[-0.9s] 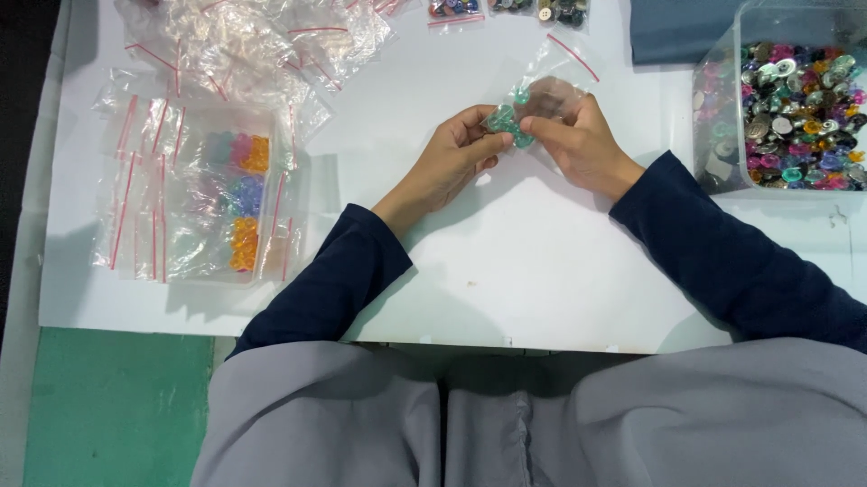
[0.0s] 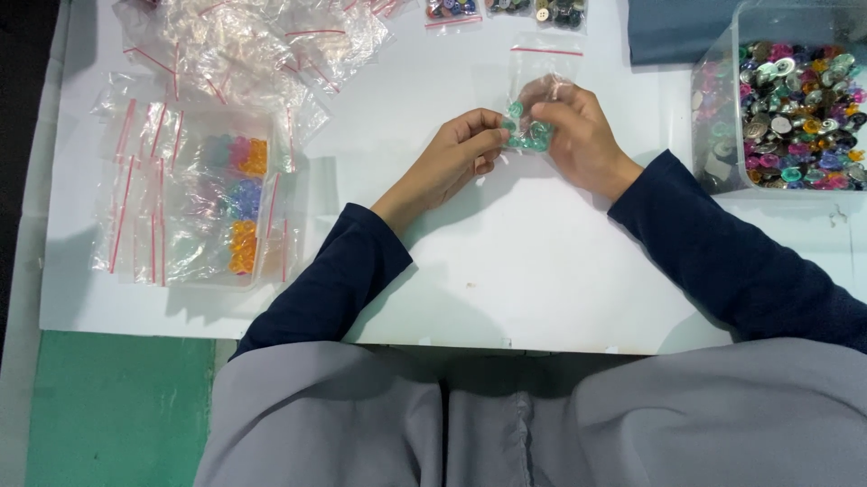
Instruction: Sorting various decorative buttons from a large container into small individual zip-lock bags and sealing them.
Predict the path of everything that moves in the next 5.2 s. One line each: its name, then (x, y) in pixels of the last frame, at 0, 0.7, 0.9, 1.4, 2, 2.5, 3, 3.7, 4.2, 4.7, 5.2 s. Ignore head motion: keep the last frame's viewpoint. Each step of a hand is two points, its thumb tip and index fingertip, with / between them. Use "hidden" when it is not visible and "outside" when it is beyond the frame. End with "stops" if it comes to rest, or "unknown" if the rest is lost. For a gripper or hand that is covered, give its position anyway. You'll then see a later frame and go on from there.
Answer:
small zip-lock bag of green buttons: (539, 97) (543, 96) (536, 100) (537, 107) (529, 107) (513, 91) (506, 94) (507, 98) (505, 97) (511, 97) (513, 98)
left hand: (502, 136)/(509, 130) (510, 146)/(513, 129) (507, 147)/(505, 138) (506, 146)/(503, 138) (494, 123)/(502, 116) (508, 141)/(502, 103) (512, 148)/(506, 117) (513, 150)/(506, 119) (515, 151)/(506, 123) (505, 126)/(509, 127) (503, 127)/(505, 124)
right hand: (540, 113)/(531, 98) (528, 114)/(526, 109) (523, 121)/(519, 109) (522, 122)/(520, 114) (524, 123)/(520, 110) (527, 121)/(527, 109) (525, 125)/(518, 109) (523, 128)/(518, 107) (520, 129)/(515, 118) (523, 123)/(512, 116) (523, 133)/(514, 122)

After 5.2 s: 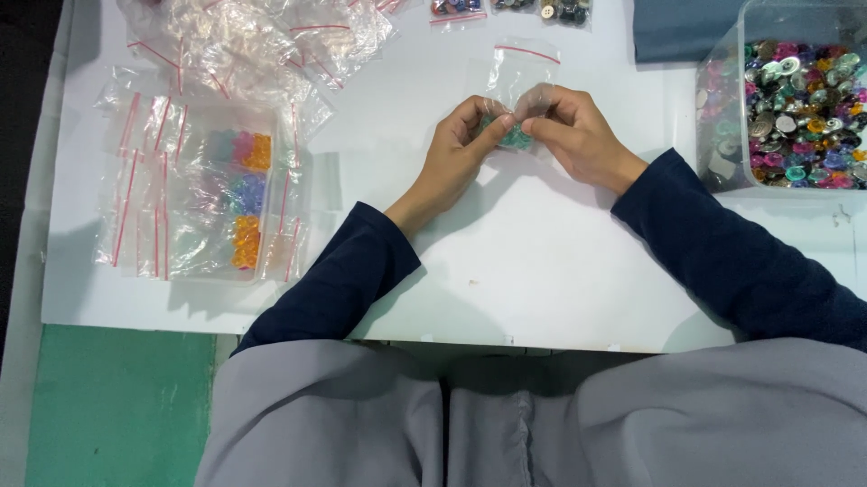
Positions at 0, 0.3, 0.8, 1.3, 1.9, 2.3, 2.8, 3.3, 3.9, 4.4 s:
small zip-lock bag of green buttons: (519, 95) (522, 94) (521, 89) (519, 102) (525, 89) (506, 141) (509, 141) (519, 142) (414, 196) (157, 166)
left hand: (508, 124)/(510, 120) (510, 122)/(510, 119) (509, 121)/(512, 116) (489, 107)/(502, 94) (508, 140)/(509, 101) (498, 119)/(505, 106) (492, 107)/(491, 118) (498, 103)/(509, 122) (356, 196)/(381, 184) (105, 231)/(33, 210)
right hand: (528, 130)/(519, 119) (526, 125)/(517, 122) (531, 118)/(523, 109) (522, 128)/(515, 126) (531, 118)/(522, 110) (520, 147)/(505, 141) (536, 108)/(511, 131) (546, 97)/(518, 129) (439, 205)/(421, 186) (232, 145)/(224, 142)

